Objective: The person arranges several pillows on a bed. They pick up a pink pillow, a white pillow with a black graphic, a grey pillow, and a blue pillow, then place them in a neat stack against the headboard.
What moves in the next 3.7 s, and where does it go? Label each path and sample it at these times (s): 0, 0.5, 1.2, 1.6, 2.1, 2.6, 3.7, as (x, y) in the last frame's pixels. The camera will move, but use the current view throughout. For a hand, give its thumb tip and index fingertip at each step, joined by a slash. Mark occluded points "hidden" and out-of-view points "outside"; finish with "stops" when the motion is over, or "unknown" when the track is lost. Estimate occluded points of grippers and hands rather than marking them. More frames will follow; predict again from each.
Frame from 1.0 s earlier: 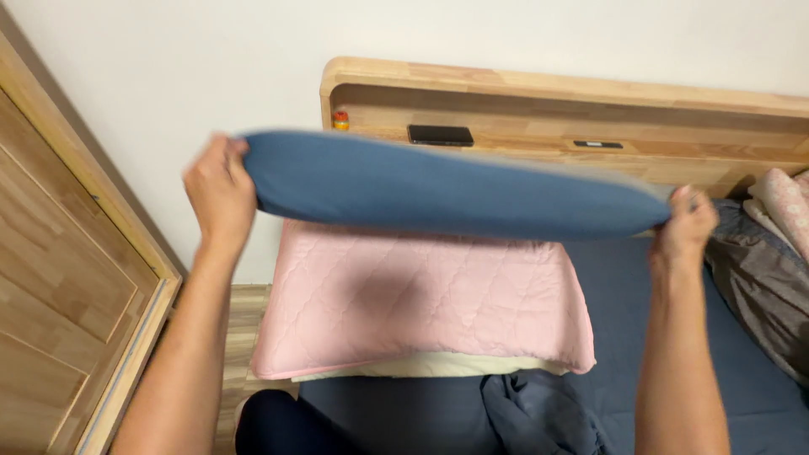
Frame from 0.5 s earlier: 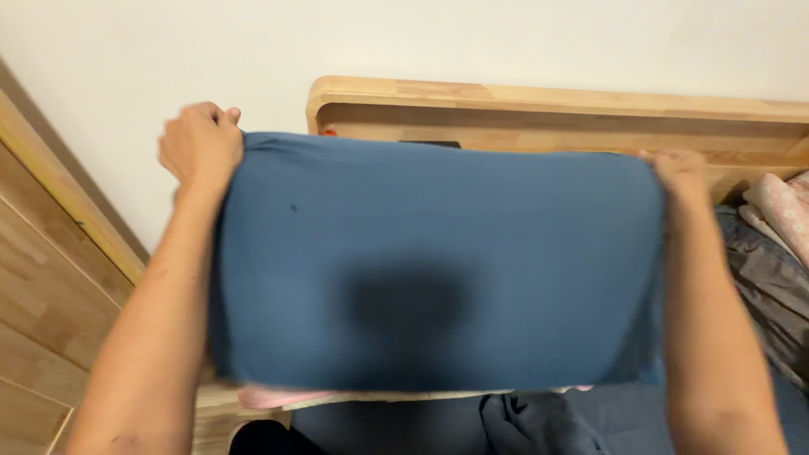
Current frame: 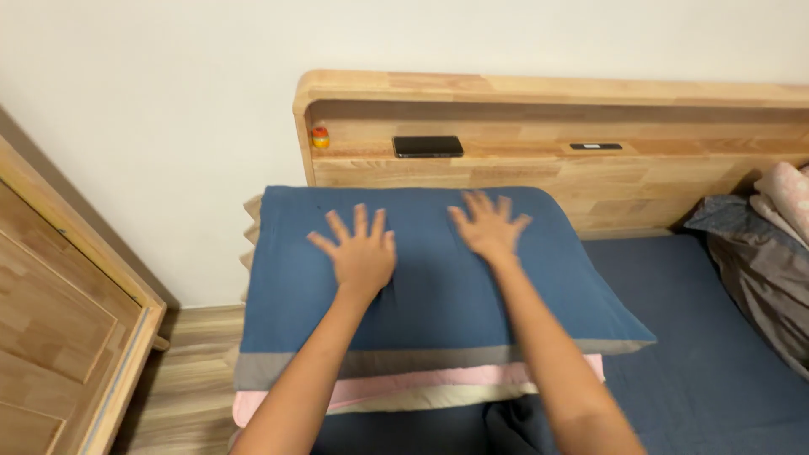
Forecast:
left hand: (388, 240)/(378, 215) (344, 206)/(335, 192) (255, 317)/(254, 326) (231, 335)/(243, 343) (245, 353)/(243, 360) (226, 348)/(233, 365) (278, 259)/(252, 276)
right hand: (453, 212)/(469, 193) (450, 195)/(462, 185) (551, 234)/(577, 221) (319, 344)/(324, 297) (578, 309)/(603, 291) (330, 368)/(337, 323) (347, 271)/(365, 233)

